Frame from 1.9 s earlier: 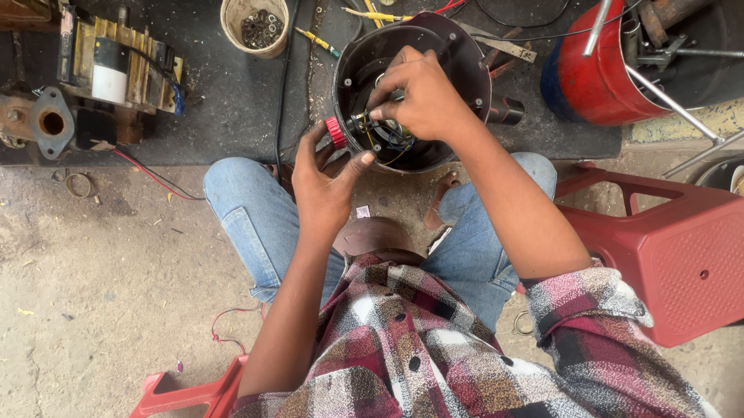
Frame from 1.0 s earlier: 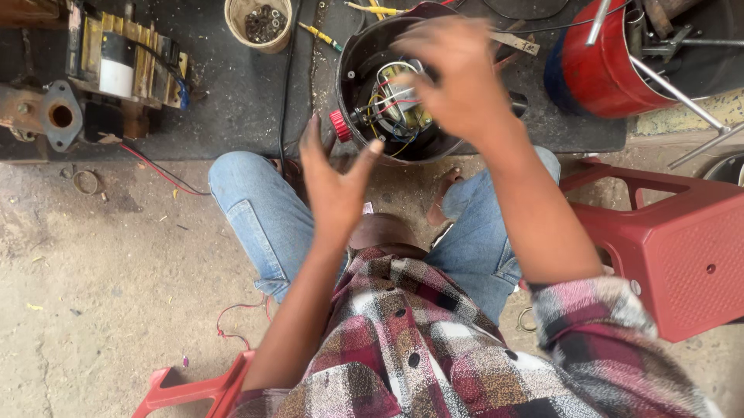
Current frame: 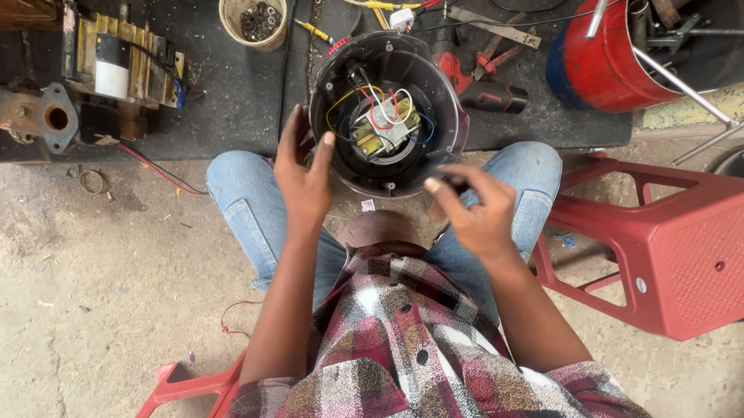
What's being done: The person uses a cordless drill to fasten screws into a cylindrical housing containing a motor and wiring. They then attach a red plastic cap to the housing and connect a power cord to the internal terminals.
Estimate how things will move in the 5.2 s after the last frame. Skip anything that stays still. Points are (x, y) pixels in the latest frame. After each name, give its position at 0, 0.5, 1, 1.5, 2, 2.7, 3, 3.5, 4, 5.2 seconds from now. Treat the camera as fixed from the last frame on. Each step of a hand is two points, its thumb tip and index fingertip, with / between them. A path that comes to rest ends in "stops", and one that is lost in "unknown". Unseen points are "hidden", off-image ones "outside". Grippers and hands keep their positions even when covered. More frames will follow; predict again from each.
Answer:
left hand: (331, 135)/(298, 105) (343, 157)/(326, 130) (355, 153)/(367, 129) (357, 163)/(362, 150) (344, 153)/(340, 131) (338, 52)/(316, 24) (341, 57)/(332, 39) (343, 82)/(337, 37) (335, 81)/(338, 36) (311, 56)/(337, 46)
right hand: (431, 183)/(438, 172) (458, 166)/(474, 144) (461, 170)/(478, 146) (458, 170)/(475, 148) (450, 166)/(466, 145) (359, 99)/(371, 83) (355, 105)/(360, 96) (355, 102)/(361, 99) (351, 110)/(357, 106) (347, 138)/(339, 127)

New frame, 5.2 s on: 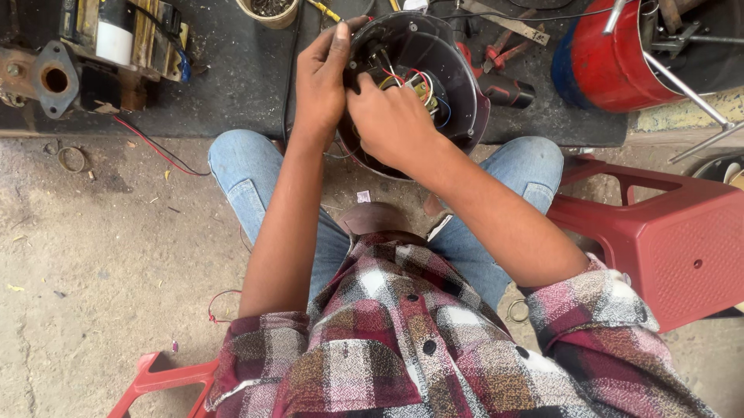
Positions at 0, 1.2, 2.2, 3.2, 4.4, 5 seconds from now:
black cylindrical motor housing with red knob: (410, 96) (412, 97) (413, 96) (431, 88) stops
left hand: (343, 28)/(366, 21) (342, 29)/(367, 22) (351, 73)/(344, 42) (404, 129)/(343, 80) (388, 131)/(348, 84) (400, 171)/(337, 109)
right hand: (367, 118)/(360, 106) (383, 70)/(383, 57) (381, 87)/(391, 82) (386, 108)/(390, 101) (385, 110)/(392, 103) (422, 137)/(436, 99)

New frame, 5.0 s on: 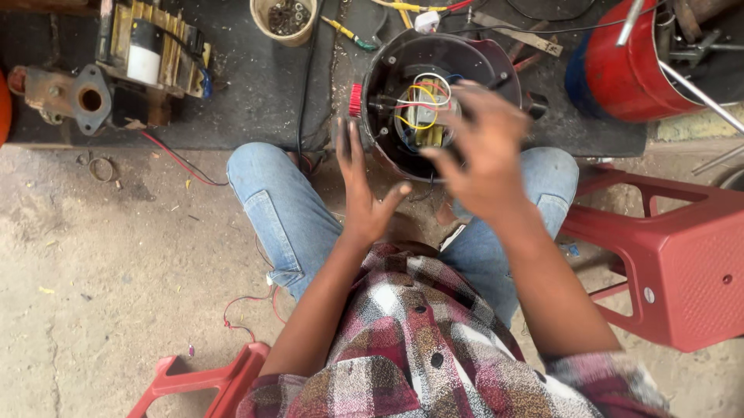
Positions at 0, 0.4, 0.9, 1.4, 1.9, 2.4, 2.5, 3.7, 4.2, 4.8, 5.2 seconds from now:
black power cord: (303, 95) (303, 95) (327, 144) (364, 209) (435, 209) (431, 185) (469, 177) (480, 136) (471, 164) (453, 205) (454, 203)
left hand: (409, 184)/(348, 124) (330, 140)/(289, 125) (339, 149)/(310, 144) (348, 174)/(352, 181) (403, 207)/(394, 180) (362, 135)/(355, 108) (383, 135)/(388, 104) (487, 156)/(481, 132) (429, 159)/(429, 138) (371, 126)/(357, 129) (375, 118)/(354, 87)
right hand: (430, 151)/(444, 114) (495, 190)/(514, 168) (406, 224)/(412, 206) (401, 227)/(408, 192) (490, 226)/(508, 216) (511, 207)/(542, 178) (566, 174)/(606, 145) (481, 124)/(487, 107) (469, 115)/(465, 81) (410, 92)/(411, 83) (410, 107)/(400, 94)

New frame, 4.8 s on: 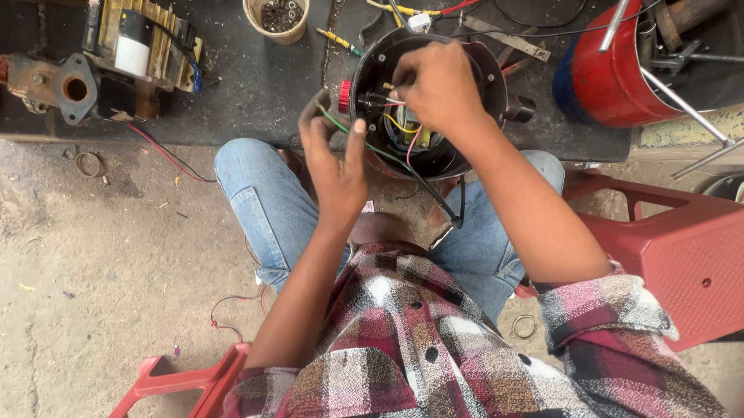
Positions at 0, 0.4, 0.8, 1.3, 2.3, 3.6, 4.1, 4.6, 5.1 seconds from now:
black power cord: (439, 201) (441, 201) (439, 199) (435, 193) (445, 194) (486, 108) (482, 107) stops
left hand: (359, 122)/(345, 124) (364, 114)/(344, 83) (360, 115)/(343, 81) (362, 111)/(343, 78) (363, 105)/(393, 93) (388, 155)/(409, 130) (395, 156)/(410, 131) (396, 157)/(413, 131) (333, 84)/(321, 80)
right hand: (399, 90)/(400, 81) (400, 105)/(389, 91) (397, 102)/(389, 88) (396, 89)/(395, 79) (444, 225)/(450, 201) (532, 110)/(521, 106) (518, 112)/(515, 104) (513, 111)/(517, 105) (536, 145)/(553, 126)

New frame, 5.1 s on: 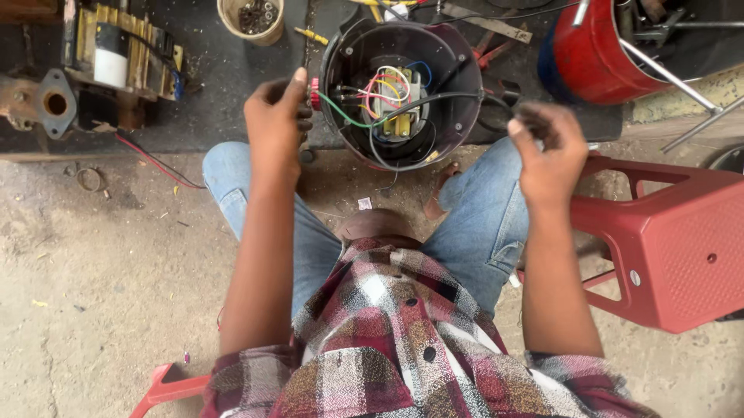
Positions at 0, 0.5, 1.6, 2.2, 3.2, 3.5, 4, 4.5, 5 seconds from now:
black power cord: (450, 94) (473, 90) (462, 90) (461, 90) (455, 90) stops
red and black cordless drill: (498, 91) (499, 85) (522, 130) (512, 103) (521, 112) stops
left hand: (302, 79)/(291, 77) (440, 109)/(440, 83) (428, 108)/(424, 102) (425, 112)/(422, 106) (370, 144)/(371, 136) (359, 133)/(364, 126) (363, 122)/(357, 92) (427, 143)/(423, 136) (427, 153)/(426, 147)
right hand: (512, 126)/(527, 106) (494, 98)/(503, 62) (542, 148)/(535, 105) (500, 121)/(517, 83) (416, 135)/(414, 131) (411, 130)/(408, 125) (406, 130)/(407, 120) (447, 133)/(450, 123) (442, 136)/(445, 121)

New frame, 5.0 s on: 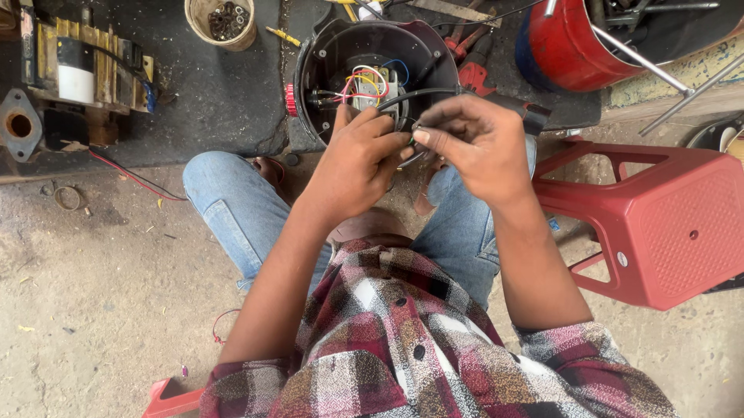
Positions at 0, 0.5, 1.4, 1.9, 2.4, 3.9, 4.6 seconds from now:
black power cord: (430, 91) (395, 88) (388, 87) (386, 86) (388, 86) (396, 83) (395, 83)
left hand: (407, 154)/(406, 148) (381, 132)/(382, 110) (376, 114)/(379, 106) (379, 109)/(377, 107) (380, 115)/(380, 111) stops
right hand: (421, 136)/(423, 121) (404, 112)/(405, 103) (410, 103)/(396, 96) (409, 103)/(395, 96) (402, 111)/(396, 97) (407, 114)/(392, 96) (399, 113)/(396, 100)

